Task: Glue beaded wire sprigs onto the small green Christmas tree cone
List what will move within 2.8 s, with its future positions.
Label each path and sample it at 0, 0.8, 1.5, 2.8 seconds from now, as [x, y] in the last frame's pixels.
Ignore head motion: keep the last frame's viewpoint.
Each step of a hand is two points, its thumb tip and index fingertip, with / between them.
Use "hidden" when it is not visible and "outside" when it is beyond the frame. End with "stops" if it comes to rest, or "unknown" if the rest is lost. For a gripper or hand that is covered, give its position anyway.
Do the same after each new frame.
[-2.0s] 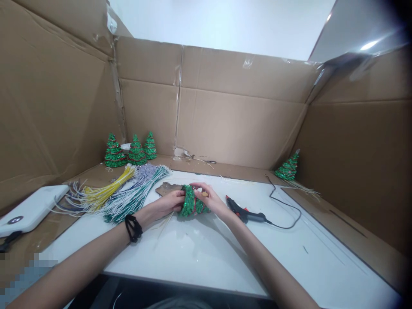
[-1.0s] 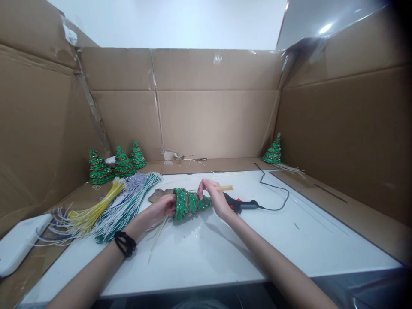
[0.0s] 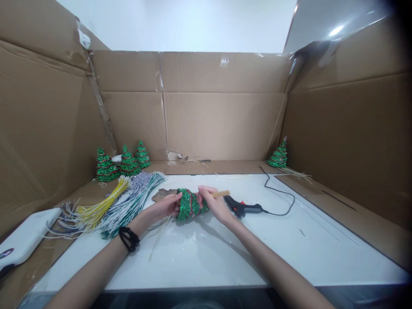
wooden-handled awl: [220, 194] [210, 187] [209, 185] [211, 190]
right hand: [199, 186]/[202, 206] [192, 180]/[197, 199] [194, 180]/[198, 197] [196, 183]/[200, 199]

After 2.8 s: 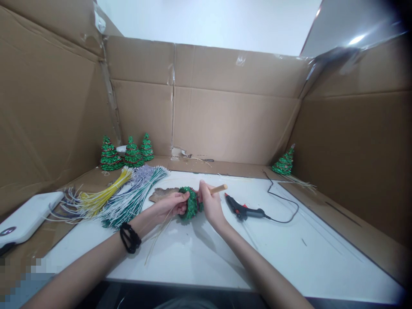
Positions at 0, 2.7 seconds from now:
wooden-handled awl: [217, 190] [241, 176]
left hand: [191, 193]/[188, 202] [206, 163]/[212, 147]
right hand: [202, 181]/[204, 198] [241, 157]/[226, 172]

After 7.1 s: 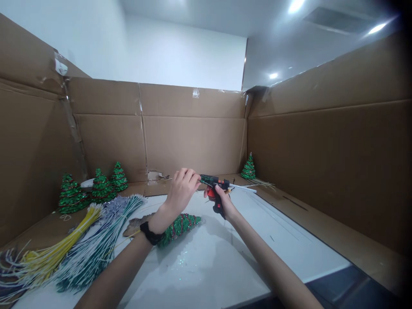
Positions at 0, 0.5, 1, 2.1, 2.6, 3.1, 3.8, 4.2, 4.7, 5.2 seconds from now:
wooden-handled awl: hidden hidden hidden [182, 179] [181, 183] [210, 171] [194, 167] [193, 172] [191, 170] [199, 170]
black hot glue gun: [216, 186] [216, 187] [214, 189] [215, 212] stops
thin pale yellow wire: hidden hidden hidden hidden hidden hidden hidden [172, 175] [174, 177] [169, 184]
left hand: [200, 183]/[199, 179] [179, 165]/[179, 167] [132, 155]/[134, 161] [173, 173]/[172, 182] [169, 169]/[174, 176] unknown
right hand: [215, 185]/[208, 191] [215, 185]/[208, 192] [209, 190]/[208, 196] [171, 175]/[172, 177] [180, 176]/[178, 180] [203, 152]/[201, 164] [191, 171]/[190, 172] [189, 172]/[189, 178] [185, 169]/[188, 176] [186, 166]/[192, 175]

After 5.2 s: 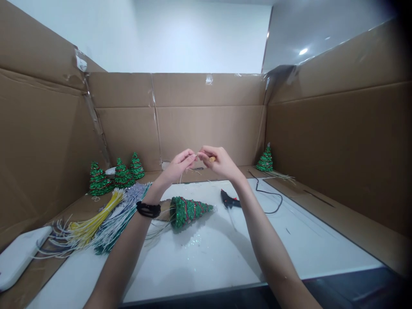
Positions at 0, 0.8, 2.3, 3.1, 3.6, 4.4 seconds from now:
wooden-handled awl: [212, 159] [214, 156] [204, 160] [213, 154] [254, 146] [228, 154]
thin pale yellow wire: [182, 172] [195, 159] [187, 157] [190, 152] [209, 150] [198, 154]
left hand: [197, 155]/[196, 162] [195, 155]/[196, 161] [189, 156]/[188, 162] [193, 149]/[194, 154] [199, 159]/[200, 164] [188, 162]/[188, 167]
right hand: [199, 155]/[205, 164] [198, 150]/[202, 163] [193, 154]/[192, 158] [190, 150]/[189, 148] [234, 130]/[234, 130] [221, 140]/[218, 126]

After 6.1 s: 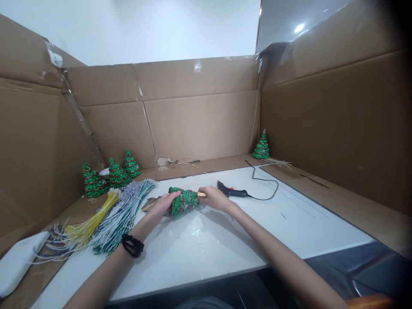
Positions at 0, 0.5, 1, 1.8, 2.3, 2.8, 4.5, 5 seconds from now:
wooden-handled awl: [202, 195] [199, 197] [197, 201] [198, 199] [208, 196] [205, 201] [219, 180] [213, 200]
right hand: [202, 198]/[203, 201] [205, 200]/[195, 195] [204, 205]/[198, 201] [205, 203]/[198, 201] [211, 199]/[211, 203] [210, 202]/[207, 206] [212, 182]/[212, 186] [219, 202]/[216, 207]

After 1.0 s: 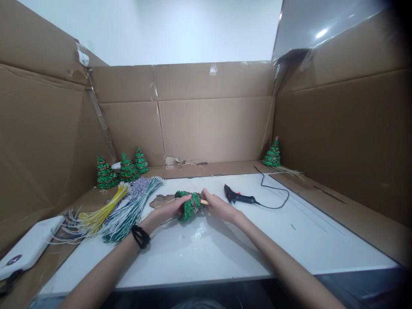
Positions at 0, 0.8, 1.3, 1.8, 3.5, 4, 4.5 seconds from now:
wooden-handled awl: [203, 202] [205, 201] [215, 199] [211, 203] [228, 183] [220, 203] [210, 204]
left hand: [192, 195]/[199, 204] [192, 195]/[198, 203] [193, 196]/[198, 208] [183, 206]/[186, 209] [182, 208]/[182, 211] stops
right hand: [210, 207]/[204, 202] [211, 205]/[205, 202] [218, 201]/[218, 205] [217, 204]/[214, 209] [221, 185]/[220, 189] [226, 205]/[222, 210] [215, 203]/[211, 207]

